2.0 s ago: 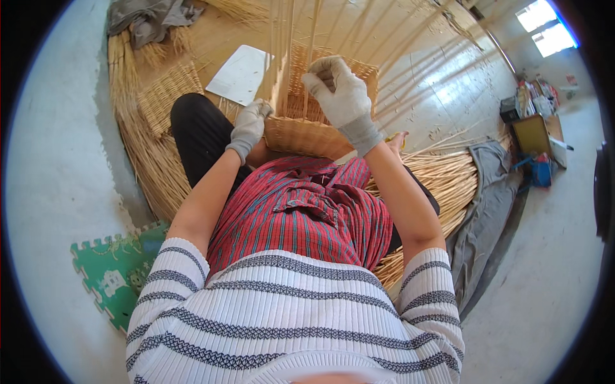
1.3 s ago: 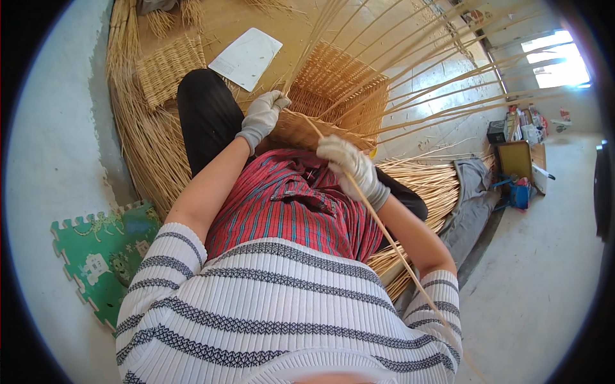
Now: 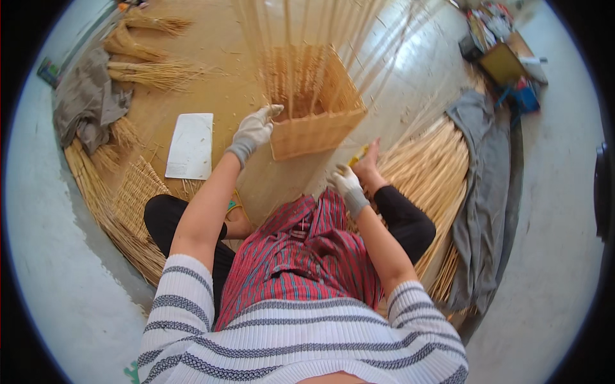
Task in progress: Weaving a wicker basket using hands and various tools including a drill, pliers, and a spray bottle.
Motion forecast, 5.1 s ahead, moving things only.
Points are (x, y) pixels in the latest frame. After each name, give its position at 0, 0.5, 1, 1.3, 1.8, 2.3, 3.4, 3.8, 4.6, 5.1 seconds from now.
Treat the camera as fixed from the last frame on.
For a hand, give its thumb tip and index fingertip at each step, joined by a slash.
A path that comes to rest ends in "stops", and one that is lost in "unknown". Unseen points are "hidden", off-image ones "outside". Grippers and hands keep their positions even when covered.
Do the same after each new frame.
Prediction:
rectangular wicker basket with long upright stakes: (309, 104) (296, 130) (289, 179) (286, 184) (273, 189) (280, 178) (300, 175) (305, 171) (310, 165) (319, 160)
left hand: (269, 123)/(274, 109) (349, 190)/(332, 149) (285, 228)/(289, 224) (252, 208)/(254, 195) (265, 202)/(273, 194) (263, 191)/(267, 186) (266, 145)/(270, 147) (308, 182)/(309, 173) (323, 160)/(327, 156) (322, 180)/(328, 175)
right hand: (333, 174)/(337, 164) (338, 160)/(342, 137) (290, 208)/(293, 194) (236, 205)/(242, 171) (302, 250)/(289, 247) (312, 172)/(317, 143) (327, 185)/(326, 169) (383, 187)/(387, 183) (359, 155)/(356, 149) (364, 181)/(361, 182)

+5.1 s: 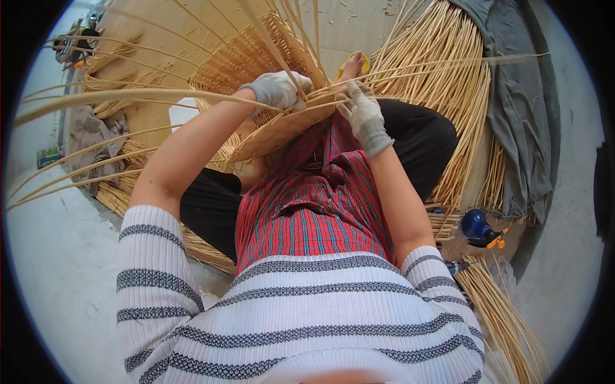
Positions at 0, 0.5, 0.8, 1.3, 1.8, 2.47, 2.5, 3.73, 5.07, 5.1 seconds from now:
rectangular wicker basket with long upright stakes: (261, 86) (257, 85) (257, 84) (258, 85) (257, 85) (257, 86) (257, 87) (254, 93) (250, 74) (250, 74)
left hand: (296, 104)/(303, 96) (299, 105)/(311, 89) (303, 105)/(315, 88) (300, 106)/(305, 101) (301, 107)/(303, 98) (305, 101)/(303, 96) (305, 101)/(304, 96) (316, 99)/(310, 93) (280, 102)/(277, 95) (282, 101)/(281, 90)
right hand: (346, 86)/(346, 89) (327, 87)/(333, 83) (322, 84)/(338, 83) (321, 91)/(331, 87) (355, 85)/(355, 87) (339, 53)/(370, 24) (337, 59)/(368, 29) (327, 106)/(315, 81) (326, 98)/(333, 85) (326, 97)/(333, 83)

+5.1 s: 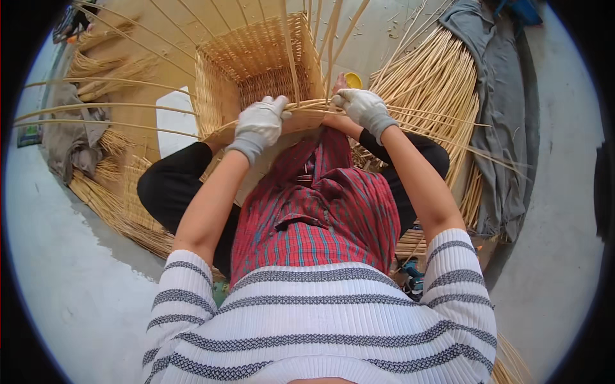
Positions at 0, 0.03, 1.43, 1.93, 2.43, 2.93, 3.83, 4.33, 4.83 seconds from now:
rectangular wicker basket with long upright stakes: (259, 77) (260, 77) (261, 77) (258, 78) (257, 80) (249, 78) (247, 73) (244, 75) (258, 76)
left hand: (287, 112)/(284, 103) (289, 111)/(290, 100) (322, 114)/(320, 101) (327, 109)/(318, 98) (322, 110)/(321, 99) (321, 107)/(330, 89) (304, 125)/(323, 90) (308, 122)/(321, 102) (307, 119)/(320, 103)
right hand: (332, 114)/(339, 101) (332, 112)/(339, 99) (358, 104)/(366, 101) (335, 136)/(337, 125) (329, 90)/(334, 83) (324, 68)/(296, 52) (339, 72)/(312, 67) (356, 162)/(346, 163) (384, 92)/(388, 90)

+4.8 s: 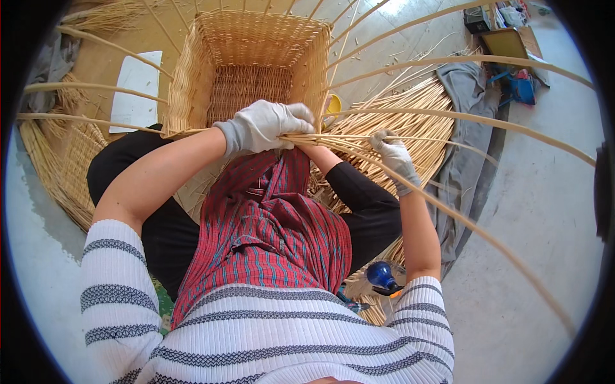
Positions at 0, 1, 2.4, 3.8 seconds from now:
right hand: (371, 139)/(376, 137) (322, 111)/(310, 83) (350, 89)/(355, 92) (330, 56)/(325, 52)

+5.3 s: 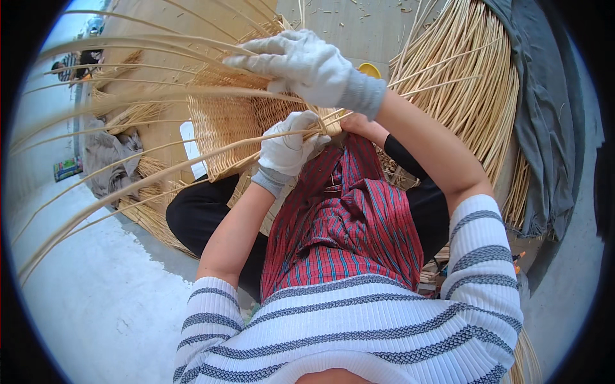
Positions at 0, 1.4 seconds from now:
left hand: (326, 140)/(316, 113) (311, 142)/(315, 129)
right hand: (273, 83)/(242, 70) (312, 113)/(324, 106)

